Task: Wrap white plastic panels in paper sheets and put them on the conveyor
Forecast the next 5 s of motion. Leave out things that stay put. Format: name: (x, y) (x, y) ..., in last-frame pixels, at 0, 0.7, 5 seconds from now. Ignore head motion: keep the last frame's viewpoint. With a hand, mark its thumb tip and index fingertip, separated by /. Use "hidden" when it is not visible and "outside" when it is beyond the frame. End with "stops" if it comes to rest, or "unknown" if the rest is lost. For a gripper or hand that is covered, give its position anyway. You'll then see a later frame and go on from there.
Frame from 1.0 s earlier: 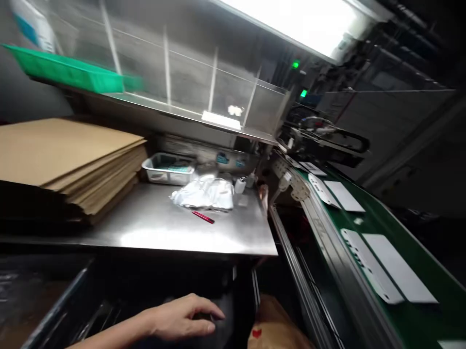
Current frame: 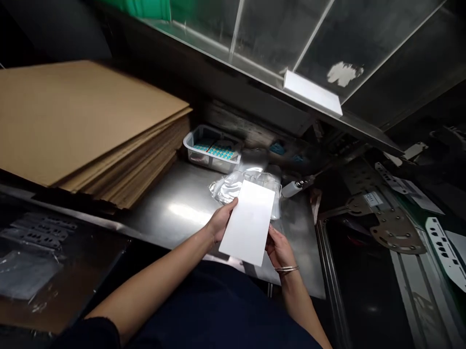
white plastic panel: (248, 223) (269, 205) (295, 201)
left hand: (240, 199)/(256, 209) (261, 188)/(268, 187) (271, 178)/(268, 175)
right hand: (270, 226)/(262, 225) (275, 216)/(280, 200) (323, 211)/(305, 202)

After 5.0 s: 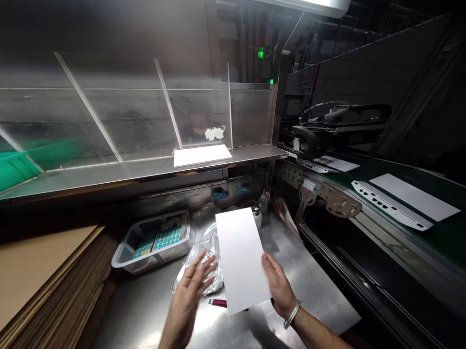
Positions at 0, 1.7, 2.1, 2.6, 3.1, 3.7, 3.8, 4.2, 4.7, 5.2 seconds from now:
white plastic panel: (242, 259) (238, 266) (225, 269) (224, 269) (225, 280) (223, 291) (222, 293) (228, 297) (221, 284) (178, 290)
left hand: (201, 260)/(205, 250) (255, 292)/(229, 257) (208, 278)/(208, 267) (205, 279)/(207, 269) (207, 285)/(222, 273) (207, 287)/(201, 269) (216, 286)/(202, 268) (224, 288)/(203, 267) (225, 308)/(206, 279) (146, 280)/(173, 269)
right hand: (265, 253)/(254, 248) (247, 261)/(236, 273) (246, 262)/(239, 257) (243, 267)/(238, 267) (232, 292)/(229, 291) (230, 300)/(229, 303) (229, 301)/(230, 306) (224, 271)/(229, 278) (236, 269)/(239, 276) (231, 305)/(238, 313)

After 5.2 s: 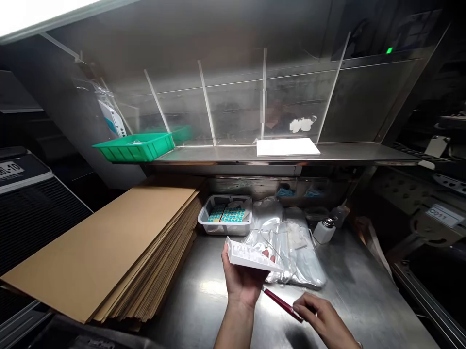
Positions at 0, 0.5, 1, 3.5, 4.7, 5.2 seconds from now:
white plastic panel: (251, 260) (233, 301) (231, 292) hidden (225, 276) (225, 276)
white plastic panel: hidden hidden hidden outside (341, 281) (281, 280)
clear plastic bag: hidden (255, 247) (261, 251) hidden (219, 286) (219, 286)
left hand: (230, 240)/(247, 241) (226, 287)/(232, 282) (229, 286)/(236, 280) outside (310, 254)/(339, 263) unknown
right hand: (295, 302)/(300, 314) (259, 270)/(257, 264) (251, 257)/(257, 259) unknown

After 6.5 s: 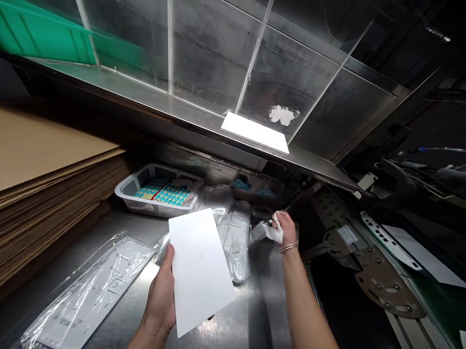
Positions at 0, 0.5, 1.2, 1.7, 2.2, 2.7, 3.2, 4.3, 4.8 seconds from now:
white plastic panel: (201, 269) (225, 262) (226, 270) (224, 272) (203, 295) (205, 327) (214, 294) (215, 265) (219, 267)
small white wiping cloth: (274, 229) (270, 229) (230, 259) (230, 267) (230, 278) (229, 292) hidden hidden hidden
left hand: (180, 247)/(195, 242) (209, 239)/(223, 240) (212, 243)/(221, 242) (206, 246)/(217, 244) (197, 256)/(223, 265) (200, 280)/(233, 288) (199, 275)/(232, 276) (188, 243)/(209, 241) (200, 250)/(216, 244)
right hand: (277, 214)/(273, 216) (269, 228)/(266, 227) (239, 275)/(225, 262) (239, 280)/(222, 267) (260, 290)/(241, 279) (247, 311)/(229, 301) (245, 245)/(232, 237) (242, 279)/(239, 287) (249, 267)/(237, 275)

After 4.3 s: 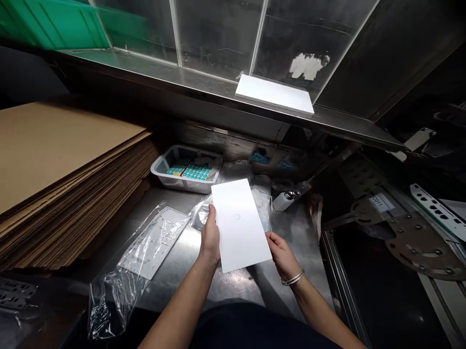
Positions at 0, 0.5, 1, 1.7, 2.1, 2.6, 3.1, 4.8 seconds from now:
white plastic panel: (240, 225) (243, 226) (265, 230) (275, 259) (251, 240) (255, 241) (260, 241) hidden
left hand: (215, 207)/(233, 206) (226, 211)/(239, 208) (282, 264)/(255, 220) (275, 278)/(276, 285) (224, 214)/(247, 222) unknown
right hand: (265, 235)/(262, 242) (270, 227)/(260, 234) unknown

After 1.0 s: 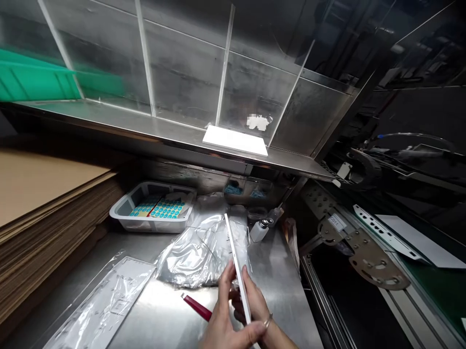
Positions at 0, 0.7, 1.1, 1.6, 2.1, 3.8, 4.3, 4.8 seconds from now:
white plastic panel: (238, 271) (251, 303) (227, 283) (230, 282) (231, 284) hidden (162, 301) (158, 307)
clear plastic bag: hidden hidden hidden hidden hidden (182, 256) (194, 247) (191, 252)
left hand: (255, 312)/(228, 261) (248, 333)/(249, 343) (195, 259)/(222, 264) unknown

